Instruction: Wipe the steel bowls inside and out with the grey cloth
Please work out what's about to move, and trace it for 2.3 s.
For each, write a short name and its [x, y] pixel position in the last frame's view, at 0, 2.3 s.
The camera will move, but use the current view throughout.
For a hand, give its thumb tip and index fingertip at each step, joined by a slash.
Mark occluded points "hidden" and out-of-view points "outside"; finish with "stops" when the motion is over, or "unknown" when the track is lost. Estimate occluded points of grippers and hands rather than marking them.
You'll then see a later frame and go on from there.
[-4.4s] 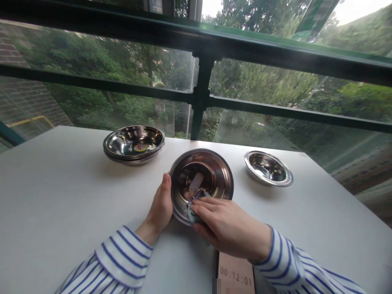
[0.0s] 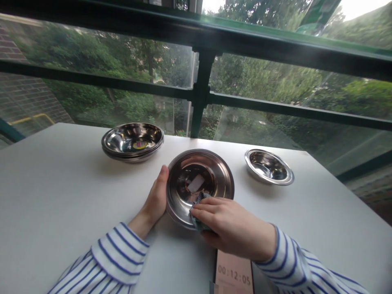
left hand: [163, 166]/[187, 162] [167, 173]/[185, 166]
right hand: [203, 233]/[189, 220] [191, 228]/[182, 210]

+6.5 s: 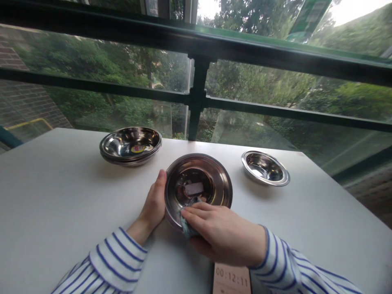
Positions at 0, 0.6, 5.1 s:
grey cloth: [188, 224] [182, 214] [185, 214]
right hand: [193, 241]/[180, 218] [184, 230]/[173, 206] [189, 230]/[176, 207]

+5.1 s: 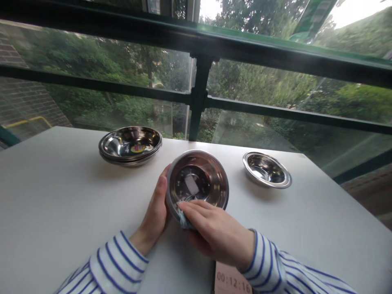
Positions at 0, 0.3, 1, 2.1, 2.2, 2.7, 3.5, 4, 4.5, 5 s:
steel bowl with a white label: [197, 189] [197, 189] [198, 194] [196, 190] [198, 192] [198, 191] [198, 195] [196, 197] [197, 196] [201, 190]
grey cloth: [185, 216] [180, 218] [197, 217] [183, 220] [195, 216] [184, 219] [182, 225] [185, 226] [183, 227] [181, 215]
left hand: [161, 173]/[176, 162] [171, 181]/[180, 169] [165, 177]/[185, 171] [167, 178]/[180, 170] [166, 178]/[182, 171] [167, 178]/[182, 171] [164, 173]/[183, 167] [165, 172]/[184, 167] [165, 167]/[187, 165] [173, 183]/[187, 175]
right hand: [189, 232]/[176, 208] [180, 242]/[171, 209] [199, 239]/[183, 221] [187, 235]/[175, 216] [194, 237]/[183, 223] [189, 238]/[177, 214] [192, 247]/[176, 222] [193, 248]/[178, 225] [188, 244]/[173, 224] [182, 236]/[173, 204]

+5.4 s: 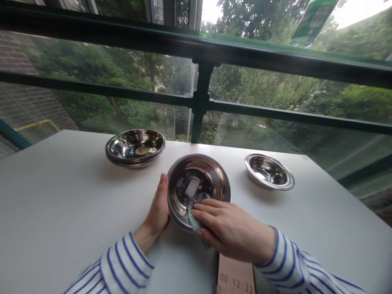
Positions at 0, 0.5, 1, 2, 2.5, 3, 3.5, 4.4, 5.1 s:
steel bowl with a white label: [198, 192] [200, 194] [198, 194] [200, 199] [196, 197] [198, 193] [199, 195] [200, 198] [199, 204]
grey cloth: [196, 213] [191, 222] [183, 223] [199, 223] [182, 226] [185, 218] [202, 216] [204, 224] [213, 192]
left hand: [165, 171]/[189, 167] [165, 171]/[189, 168] [165, 171]/[190, 168] [168, 169]/[194, 168] [164, 168]/[189, 166] [162, 171]/[180, 162] [168, 169]/[192, 166] [169, 172]/[191, 168] [171, 178]/[188, 173]
right hand: [194, 233]/[188, 221] [192, 234]/[185, 227] [189, 237]/[179, 219] [200, 248]/[193, 237] [188, 246]/[179, 221] [188, 235]/[176, 215] [202, 237]/[192, 222] [211, 240]/[192, 230] [216, 193]/[206, 178]

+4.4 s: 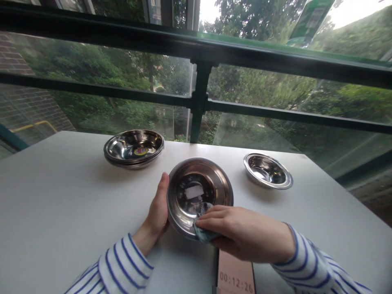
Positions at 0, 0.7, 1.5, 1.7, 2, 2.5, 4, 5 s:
steel bowl with a white label: [200, 198] [199, 204] [201, 210] [200, 211] [199, 216] [200, 214] [200, 203] [200, 203]
grey cloth: [205, 225] [213, 192] [193, 194] [191, 194] [182, 206] [184, 204] [191, 191] [190, 201]
left hand: [168, 173]/[190, 169] [171, 178]/[187, 174] [172, 180]/[177, 193] [172, 182]/[175, 195] [172, 182]/[175, 194] [172, 183]/[180, 186] [172, 182]/[176, 190] [171, 182]/[176, 191]
right hand: [211, 241]/[192, 231] [216, 194]/[205, 178] [195, 200]/[191, 198] [193, 203]/[190, 200] [188, 218]/[186, 215] [188, 216]/[186, 213] [191, 197]/[190, 198] [192, 207]/[198, 209]

